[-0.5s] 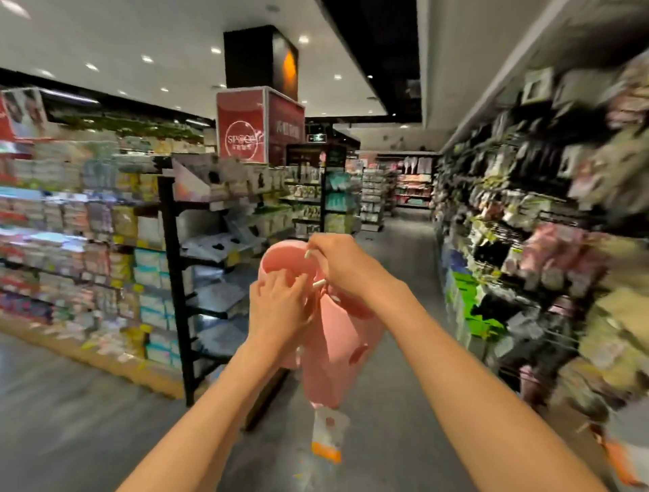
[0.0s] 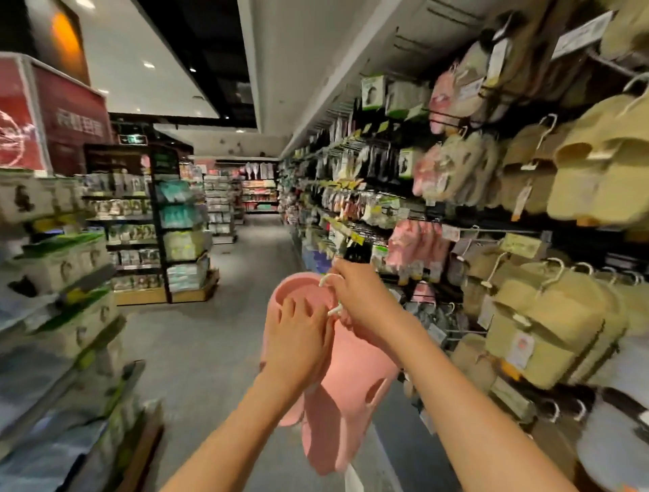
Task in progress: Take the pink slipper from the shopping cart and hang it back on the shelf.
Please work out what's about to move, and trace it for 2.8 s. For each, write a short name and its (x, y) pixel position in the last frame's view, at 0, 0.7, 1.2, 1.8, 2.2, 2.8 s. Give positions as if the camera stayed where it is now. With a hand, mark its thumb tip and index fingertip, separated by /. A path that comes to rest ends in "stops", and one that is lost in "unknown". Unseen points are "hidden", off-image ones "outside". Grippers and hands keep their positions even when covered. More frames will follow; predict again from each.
pair of pink slippers on a white hanger: (335, 373) (341, 276) (356, 254) (382, 242) (387, 238) (375, 233)
left hand: (327, 322)/(316, 327) (347, 249)/(344, 257) (365, 234)/(363, 240) (385, 225)/(389, 229) (386, 222)/(394, 227) (370, 229)/(377, 224)
right hand: (331, 276)/(323, 289) (350, 234)/(350, 238) (368, 223)/(363, 224) (394, 215)/(394, 217) (397, 213)/(398, 216) (385, 222)/(387, 220)

